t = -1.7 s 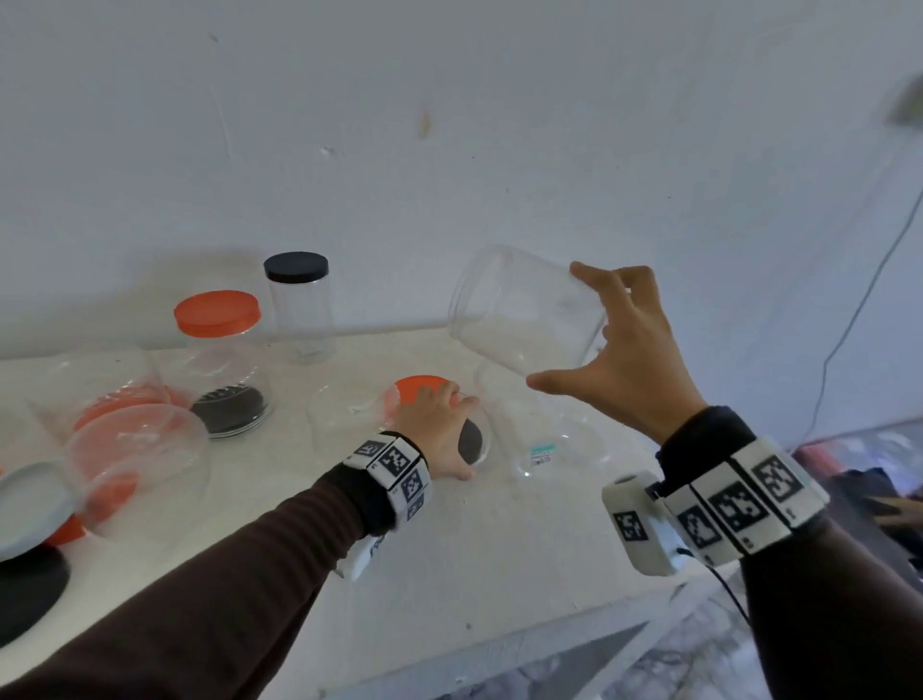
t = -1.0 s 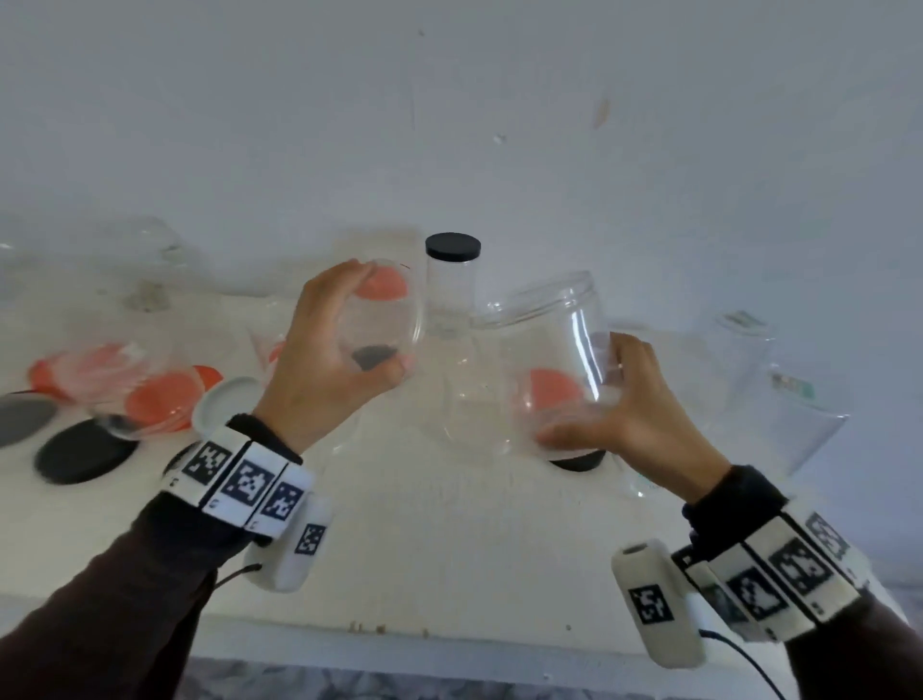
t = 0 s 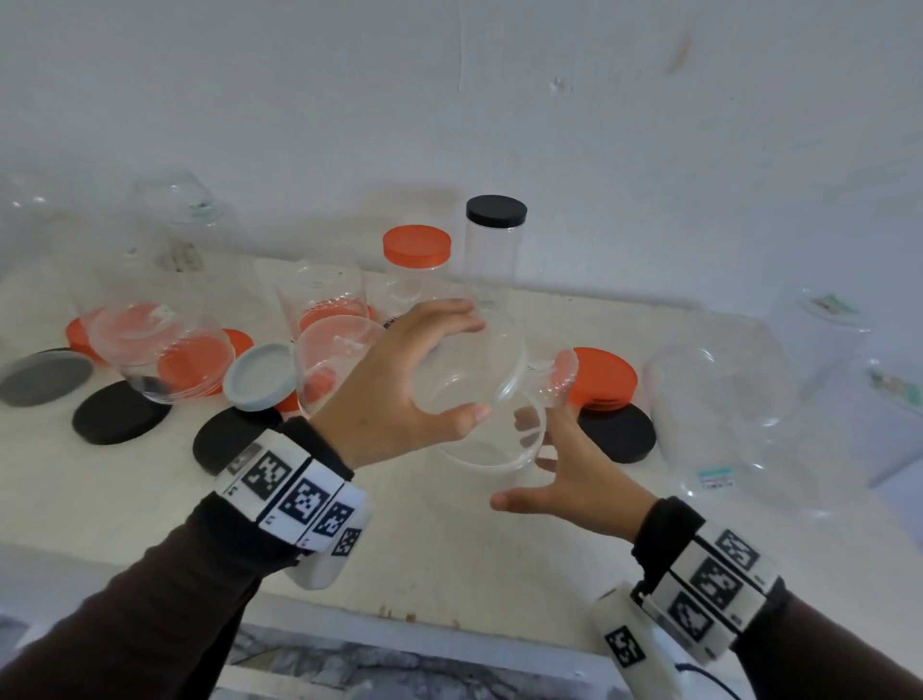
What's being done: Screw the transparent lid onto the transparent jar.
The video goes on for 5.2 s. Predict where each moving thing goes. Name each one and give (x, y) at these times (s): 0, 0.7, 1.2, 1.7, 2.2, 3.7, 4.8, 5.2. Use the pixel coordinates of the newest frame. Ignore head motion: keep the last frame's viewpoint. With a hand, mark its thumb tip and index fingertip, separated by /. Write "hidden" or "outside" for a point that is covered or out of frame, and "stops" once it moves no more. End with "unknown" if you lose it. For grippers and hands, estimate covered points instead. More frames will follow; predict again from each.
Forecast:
wide transparent jar: (493, 455) (494, 459) (483, 457) (468, 470) (467, 475) (473, 463) (344, 165) (320, 190)
transparent lid: (469, 358) (494, 413) (486, 411) (473, 422) (471, 423) (483, 423) (394, 132) (343, 161)
left hand: (485, 401)/(485, 319) (510, 457)/(517, 379) (469, 487)/(462, 349) (467, 473)/(483, 391) (467, 484)/(486, 389) (459, 480)/(478, 380) (366, 350)/(370, 309) (225, 296)/(241, 273)
right hand: (486, 499)/(511, 408) (487, 493)/(510, 401) (482, 486)/(468, 358) (501, 480)/(409, 383) (484, 490)/(410, 382) (470, 486)/(434, 370) (351, 181)/(371, 69) (310, 199)/(324, 115)

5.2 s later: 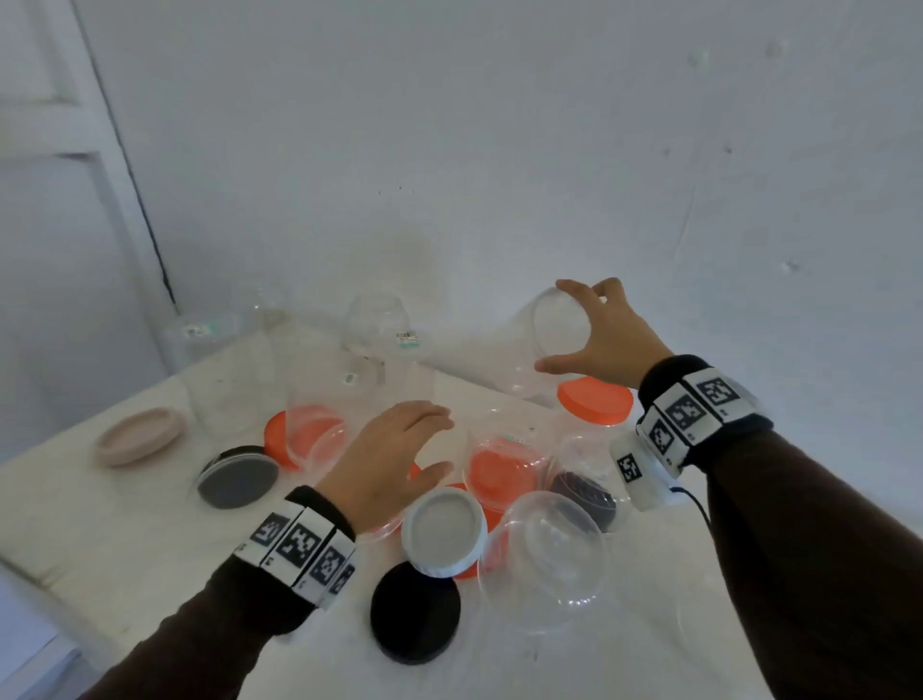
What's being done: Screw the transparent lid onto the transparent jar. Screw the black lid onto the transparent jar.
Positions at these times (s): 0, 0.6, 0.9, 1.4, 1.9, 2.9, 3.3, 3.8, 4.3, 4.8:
wide transparent jar: (534, 346) (507, 364) (510, 373) (510, 371) (519, 379) stops
transparent lid: (564, 323) (520, 346) (519, 356) stops
short transparent jar: (756, 633) (756, 633) (756, 633) (756, 633) (756, 633) (766, 628) (734, 602) (785, 632) stops
left hand: (452, 466)/(455, 429) (414, 469)/(415, 445) (417, 465)/(419, 439) (417, 465)/(418, 441) (541, 471)/(547, 440) (789, 654)/(776, 545) (747, 626)/(729, 524) outside outside outside
right hand: (536, 365)/(559, 283) (505, 383)/(506, 319) (505, 383)/(509, 333) (512, 367)/(515, 333) (665, 401)/(655, 351) outside outside outside outside outside

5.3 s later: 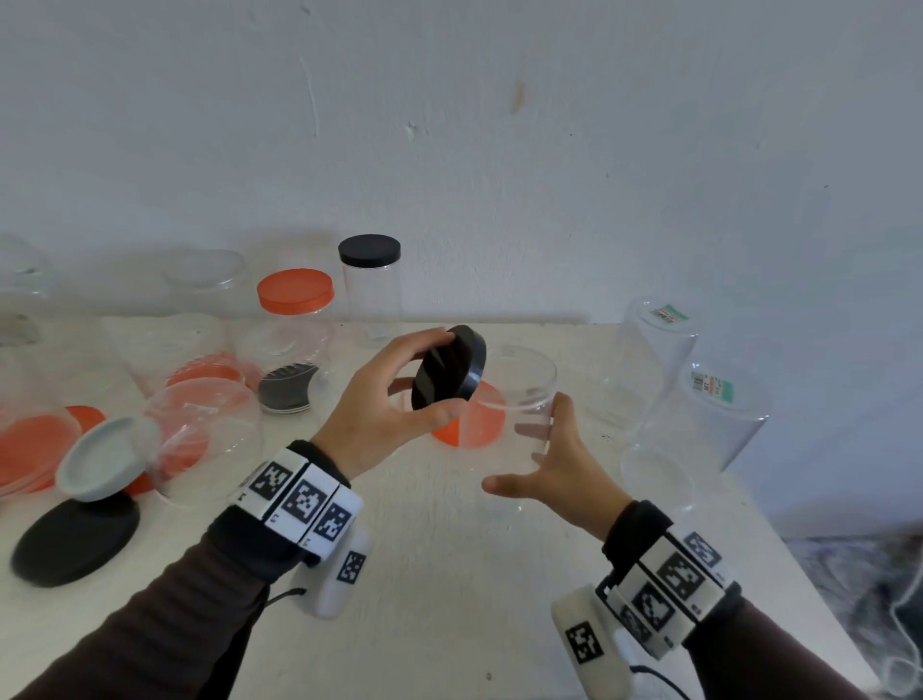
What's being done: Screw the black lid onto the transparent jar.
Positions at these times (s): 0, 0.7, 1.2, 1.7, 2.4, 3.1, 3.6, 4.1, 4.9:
black lid: (448, 371) (503, 405) (496, 407) (484, 410) (487, 405) (480, 408) (472, 409) stops
tall transparent jar: (508, 426) (496, 467) (490, 471) (482, 472) (486, 469) (483, 469) (476, 473) stops
left hand: (462, 401)/(453, 329) (518, 439)/(523, 372) (509, 482)/(467, 342) (514, 471)/(493, 381) stops
right hand: (479, 478)/(526, 396) (477, 494)/(513, 412) (523, 443)/(535, 338) (484, 452)/(429, 361) (464, 449)/(445, 373) (513, 450)/(426, 394) (498, 457)/(430, 390) (476, 450)/(435, 375) (444, 445)/(461, 384)

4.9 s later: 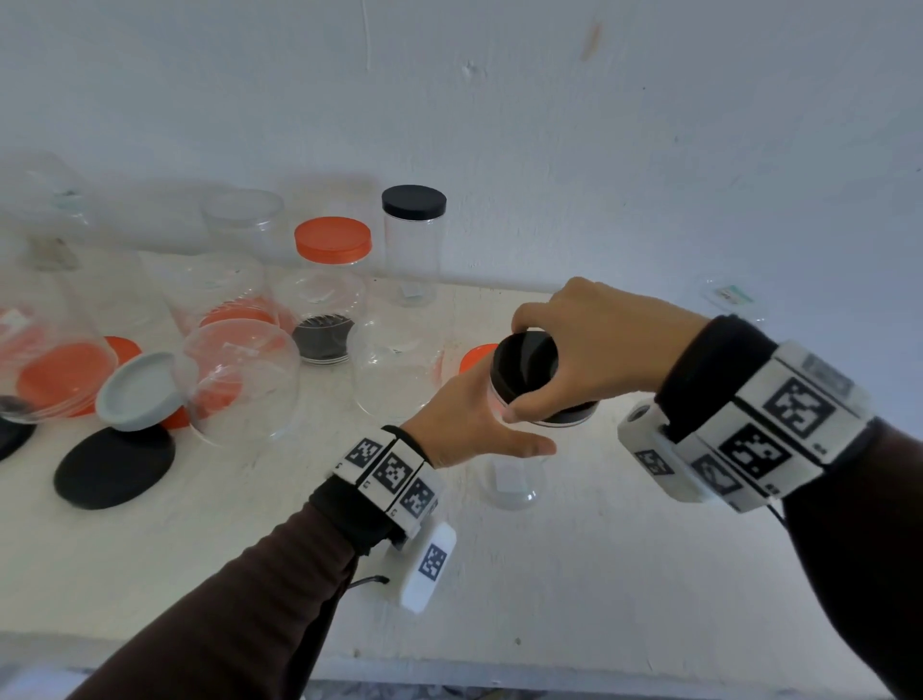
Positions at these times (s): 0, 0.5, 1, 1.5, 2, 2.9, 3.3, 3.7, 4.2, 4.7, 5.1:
black lid: (539, 375) (542, 379) (543, 386) (547, 385) (550, 389) (549, 393) (552, 396) (549, 395) (547, 385) (547, 224) (524, 231)
tall transparent jar: (522, 443) (521, 445) (524, 449) (529, 453) (532, 455) (529, 456) (529, 457) (529, 457) (519, 461) (502, 271) (495, 268)
left hand: (557, 444)/(546, 349) (547, 445)/(547, 359) (560, 454)/(550, 355) (556, 454)/(546, 360) (570, 461)/(552, 358) (562, 456)/(550, 363) (563, 456)/(546, 362) (562, 456)/(548, 360) (557, 455)/(552, 355) (455, 322)/(438, 307) (443, 324)/(434, 305)
right hand: (497, 408)/(515, 347) (544, 429)/(480, 350) (537, 445)/(477, 350) (497, 407)/(512, 344) (484, 397)/(527, 350) (526, 443)/(490, 357) (548, 449)/(486, 363) (536, 443)/(481, 353) (526, 427)/(486, 342) (517, 258)/(513, 172) (501, 259)/(505, 194)

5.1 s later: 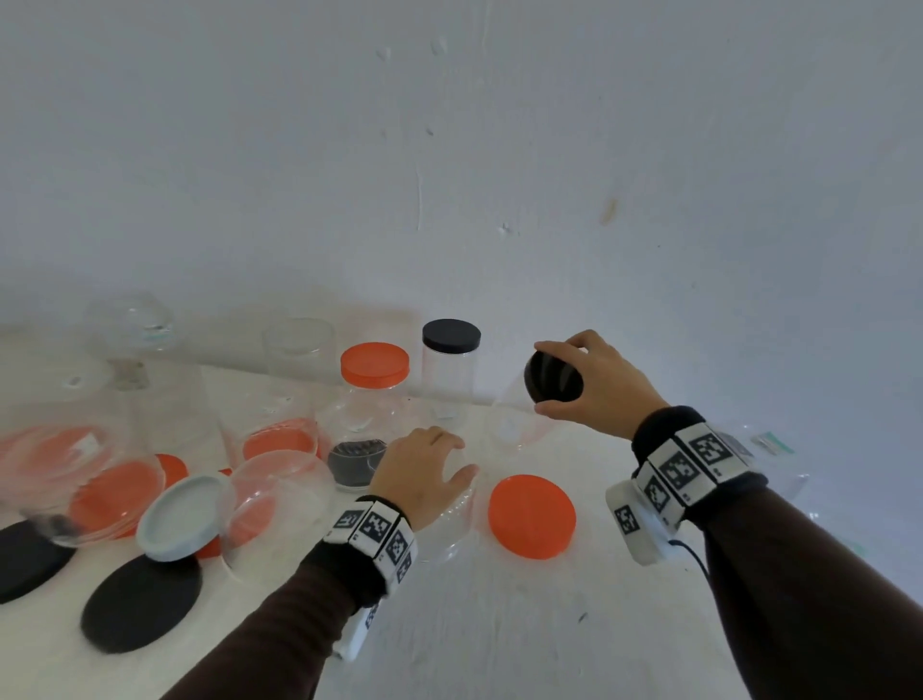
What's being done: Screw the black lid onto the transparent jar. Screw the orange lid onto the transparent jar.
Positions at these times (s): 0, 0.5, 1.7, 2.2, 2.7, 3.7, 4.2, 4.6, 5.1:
black lid: (555, 375) (509, 366) (503, 353) stops
tall transparent jar: (528, 407) (494, 402) stops
orange lid: (531, 515) (531, 515) (531, 515) (528, 547) (521, 645) (493, 668) (433, 652) (440, 647) (461, 585)
short transparent jar: (433, 517) (433, 517) (433, 517) (429, 515) (480, 518) (494, 534) (505, 533) (544, 530) (574, 568)
left hand: (476, 461)/(467, 438) (473, 461)/(466, 438) (471, 459)/(466, 437) (480, 497)/(458, 441) (533, 514)/(503, 449) (464, 699)/(509, 621) outside/(459, 592) (429, 695)/(459, 578) (469, 606)/(459, 503)
right hand: (534, 403)/(537, 342) (495, 390)/(496, 344) (502, 408)/(504, 377) (536, 585)/(510, 518) (539, 679)/(516, 608) (479, 525)/(474, 466) (495, 554)/(474, 441) (545, 566)/(555, 463) (564, 606)/(582, 503)

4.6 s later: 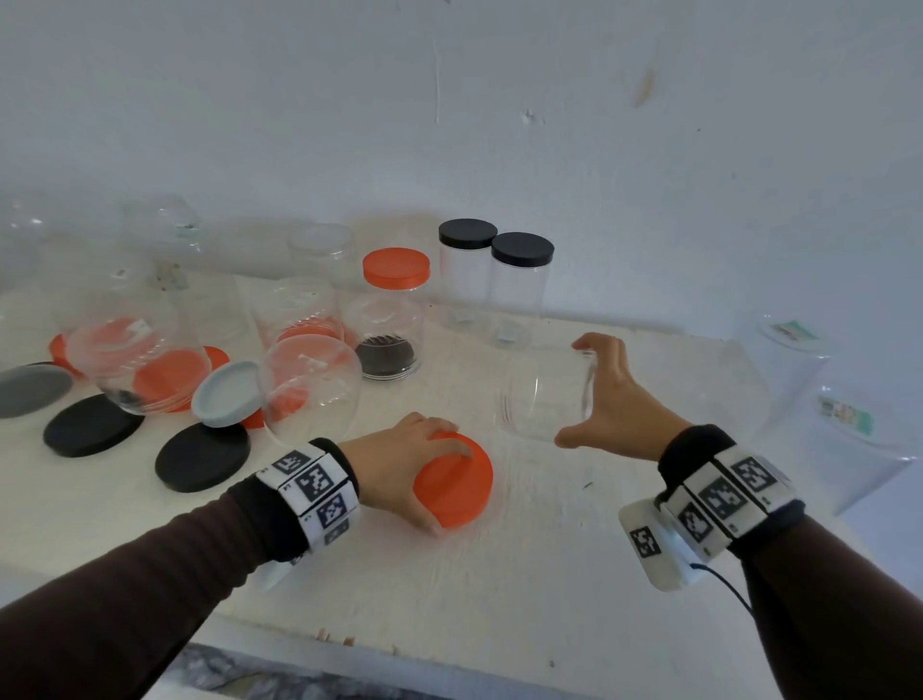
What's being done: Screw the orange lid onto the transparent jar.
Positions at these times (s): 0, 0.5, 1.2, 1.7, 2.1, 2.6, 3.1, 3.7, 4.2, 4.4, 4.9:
orange lid: (451, 479) (462, 412) (507, 377) (567, 430) (561, 443) (538, 441) (537, 446) stops
short transparent jar: (551, 393) (575, 428) (562, 443) (549, 479) (542, 486) (531, 485) (530, 489) stops
left hand: (446, 532)/(474, 448) (479, 453)/(474, 382) (522, 421)/(522, 342) (569, 485)/(580, 398) (564, 500)/(580, 410) (524, 505)/(528, 392) (529, 497)/(528, 399) (522, 497)/(529, 403) (518, 506)/(527, 407) stops
right hand: (552, 436)/(567, 346) (569, 469)/(592, 384) (559, 492)/(591, 398) (546, 513)/(563, 413) (545, 512)/(563, 421) (536, 492)/(505, 386) (562, 492)/(492, 401) (542, 498)/(488, 400) (521, 495)/(490, 396) (526, 496)/(479, 406) (502, 481)/(499, 397)

